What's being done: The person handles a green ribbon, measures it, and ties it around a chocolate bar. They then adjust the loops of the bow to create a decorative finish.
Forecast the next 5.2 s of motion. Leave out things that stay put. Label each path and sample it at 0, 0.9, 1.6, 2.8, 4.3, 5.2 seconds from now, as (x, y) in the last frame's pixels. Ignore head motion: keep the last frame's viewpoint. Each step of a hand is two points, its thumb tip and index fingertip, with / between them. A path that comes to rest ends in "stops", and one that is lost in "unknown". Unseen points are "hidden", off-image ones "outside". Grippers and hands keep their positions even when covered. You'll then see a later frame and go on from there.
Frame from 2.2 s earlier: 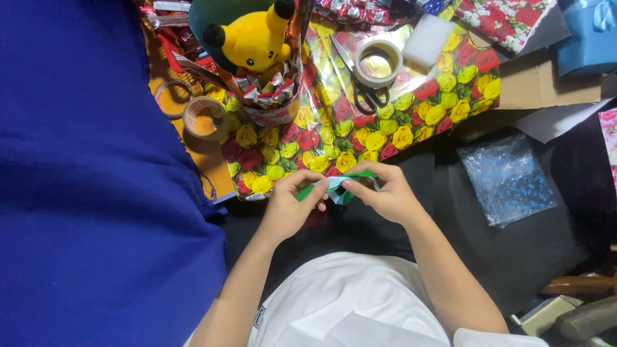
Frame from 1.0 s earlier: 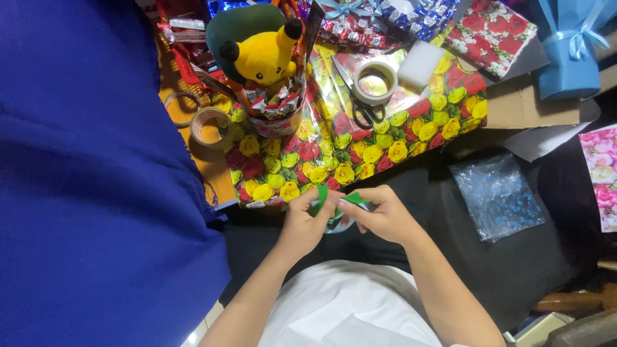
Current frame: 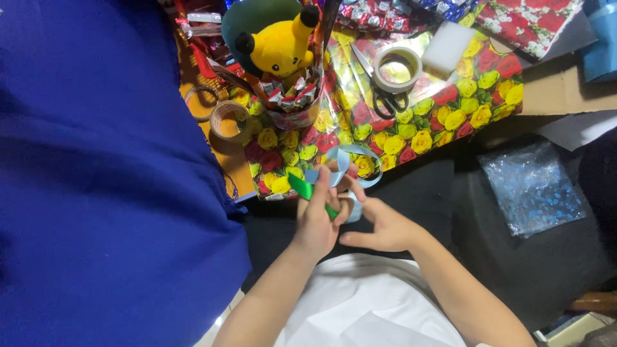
green ribbon: (310, 194) (457, 184) (393, 188) (354, 221) (388, 55) (359, 134)
light blue ribbon: (347, 172) (364, 174) (362, 211) (325, 180) outside outside
left hand: (318, 171)/(348, 170) (277, 188)/(270, 192) (338, 189)/(343, 197) (283, 155)/(282, 149) (346, 222)/(344, 222) (368, 225)/(366, 224)
right hand: (339, 241)/(336, 213) (483, 136)/(468, 142) (387, 173)/(375, 160) (341, 202)/(342, 202) (378, 11)/(374, 19) (343, 126)/(333, 131)

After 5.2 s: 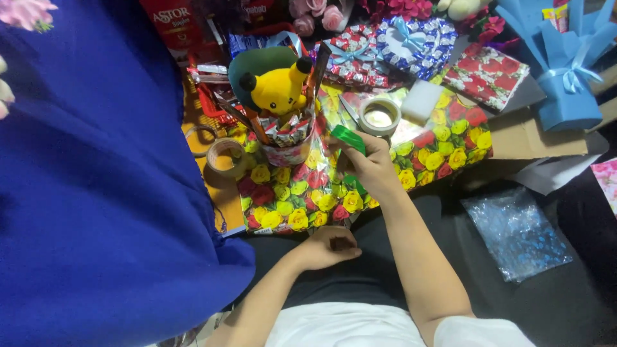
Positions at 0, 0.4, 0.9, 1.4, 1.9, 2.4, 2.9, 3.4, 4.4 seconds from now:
green ribbon: (349, 149) (338, 164) (337, 173) (342, 175) (338, 173) (338, 174) (339, 174) (345, 171) (340, 168)
gift pot with Pikachu plush and snacks: (281, 114) (281, 114) (281, 114) (281, 113) (292, 106) (293, 101) stops
long brown chocolate bar: hidden hidden hidden hidden hidden (211, 69) (182, 55) (247, 140) (330, 169)
left hand: (359, 251)/(357, 250) (340, 213)/(343, 213) (309, 178)/(328, 183) (310, 154)/(266, 139) (294, 150)/(273, 124) (211, 77)/(198, 60) (185, 59)/(176, 40) (247, 152)/(220, 163) (214, 79)/(217, 69)
right hand: (335, 142)/(325, 146) (318, 155)/(316, 147) (315, 174)/(321, 171) (331, 141)/(336, 145) (340, 135)/(332, 141) (327, 143)/(330, 153) (334, 139)/(332, 152) (350, 128)/(338, 127) (332, 173)/(330, 168)

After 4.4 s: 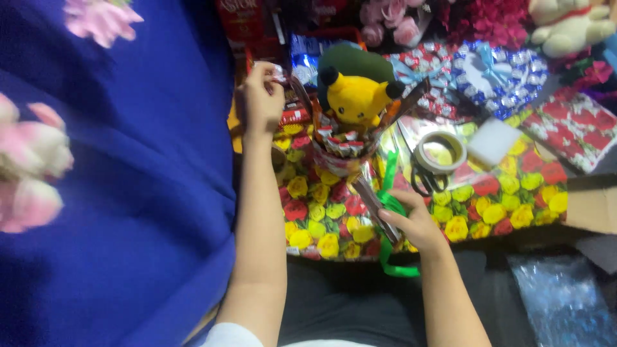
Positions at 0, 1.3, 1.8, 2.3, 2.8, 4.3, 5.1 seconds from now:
green ribbon: (389, 207) (395, 213) (400, 218) (400, 231) (402, 220) (384, 206) (384, 214)
long brown chocolate bar: (377, 206) (412, 179) (398, 185) (374, 168) (277, 126) (284, 100) (284, 100)
long brown chocolate bar: hidden (285, 54) (275, 165) (393, 200) (423, 196) (329, 191) (370, 222)
left hand: (271, 85)/(276, 75) (267, 94)/(266, 80) (293, 159)/(296, 165) (364, 220)/(367, 206) (302, 166)/(297, 165) (323, 191)/(321, 181) (372, 213)/(381, 212)
right hand: (379, 211)/(377, 205) (414, 189)/(411, 187) (391, 192)/(397, 191) (388, 206)/(402, 173) (445, 174)/(417, 184) (377, 211)/(373, 169) (380, 224)/(354, 210)

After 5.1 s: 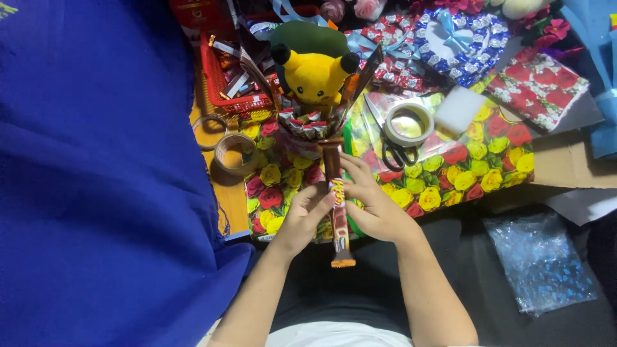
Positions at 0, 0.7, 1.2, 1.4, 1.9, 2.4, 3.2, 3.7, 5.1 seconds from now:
green ribbon: (351, 193) (335, 185) (327, 162) (327, 166) (319, 182) (331, 184) (331, 190) (328, 190) (348, 187)
long brown chocolate bar: (336, 202) (344, 186) (374, 153) (366, 164) (357, 180) (344, 185) (347, 189) (332, 180) (334, 194)
left hand: (336, 193)/(346, 191) (312, 188)/(303, 168) (261, 172)/(249, 160) (241, 170)/(230, 158) (220, 187)/(209, 181) (340, 211)/(314, 156) (340, 212)/(331, 172) (332, 193)/(326, 181) (264, 179)/(261, 169)
right hand: (348, 204)/(321, 193) (350, 194)/(348, 196) (372, 167)/(362, 163) (363, 170)/(363, 164) (359, 188)/(366, 180) (337, 197)/(335, 175) (337, 199)/(331, 181) (339, 189)/(337, 176) (459, 228)/(455, 214)

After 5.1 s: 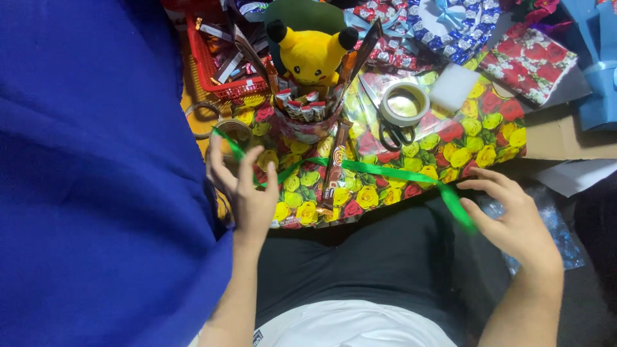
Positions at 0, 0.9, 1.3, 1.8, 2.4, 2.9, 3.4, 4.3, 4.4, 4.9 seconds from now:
green ribbon: (352, 167) (349, 170) (354, 173) (336, 172) (328, 171) (329, 176) (348, 171) (358, 172) (356, 172) (362, 176)
long brown chocolate bar: (334, 168) (334, 168) (334, 168) (351, 179) (340, 177) stops
left hand: (267, 163)/(264, 152) (325, 160)/(324, 157) (311, 162)/(302, 166) (310, 172)/(308, 165) (303, 176)/(303, 175) (283, 177)/(280, 173) (281, 165)/(278, 156) (273, 179)/(270, 164) (269, 179)/(268, 169) (280, 170)/(279, 180)
right hand: (462, 202)/(457, 188) (364, 173)/(367, 173) (387, 175)/(389, 167) (342, 187)/(356, 179) (339, 181)/(344, 168) (348, 178)/(363, 162) (389, 156)/(390, 149) (422, 170)/(423, 154) (421, 174)/(422, 157) (432, 163)/(429, 149)

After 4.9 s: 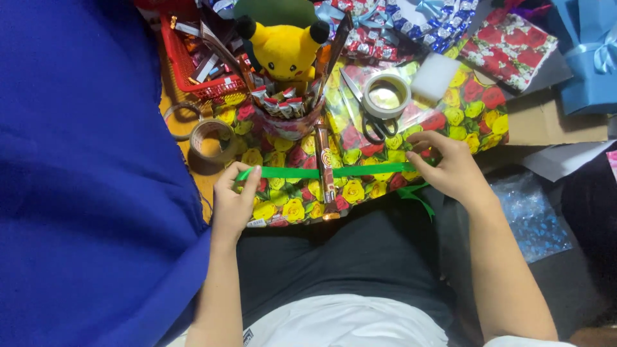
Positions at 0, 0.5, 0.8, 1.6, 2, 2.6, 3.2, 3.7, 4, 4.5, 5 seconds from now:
green ribbon: (342, 172) (339, 176) (338, 170) (338, 159) (338, 162) (338, 166) (341, 176) (336, 176) (338, 172) (337, 174) (344, 168)
left hand: (259, 169)/(259, 180) (224, 149)/(225, 154) (211, 148)/(210, 148) (190, 150)/(191, 157) (207, 153)/(202, 164) (225, 146)/(221, 146) (293, 145)/(281, 146) (299, 141)/(300, 133) (294, 138)/(287, 130) (306, 119)/(301, 117) (320, 98)/(320, 98)
right hand: (411, 155)/(408, 141) (429, 162)/(422, 155) (464, 141)/(453, 135) (511, 127)/(502, 124) (501, 160)/(490, 143) (513, 129)/(505, 133) (415, 122)/(433, 109) (366, 139)/(361, 135) (384, 123)/(377, 121) (379, 112)/(375, 117) (370, 101)/(369, 104)

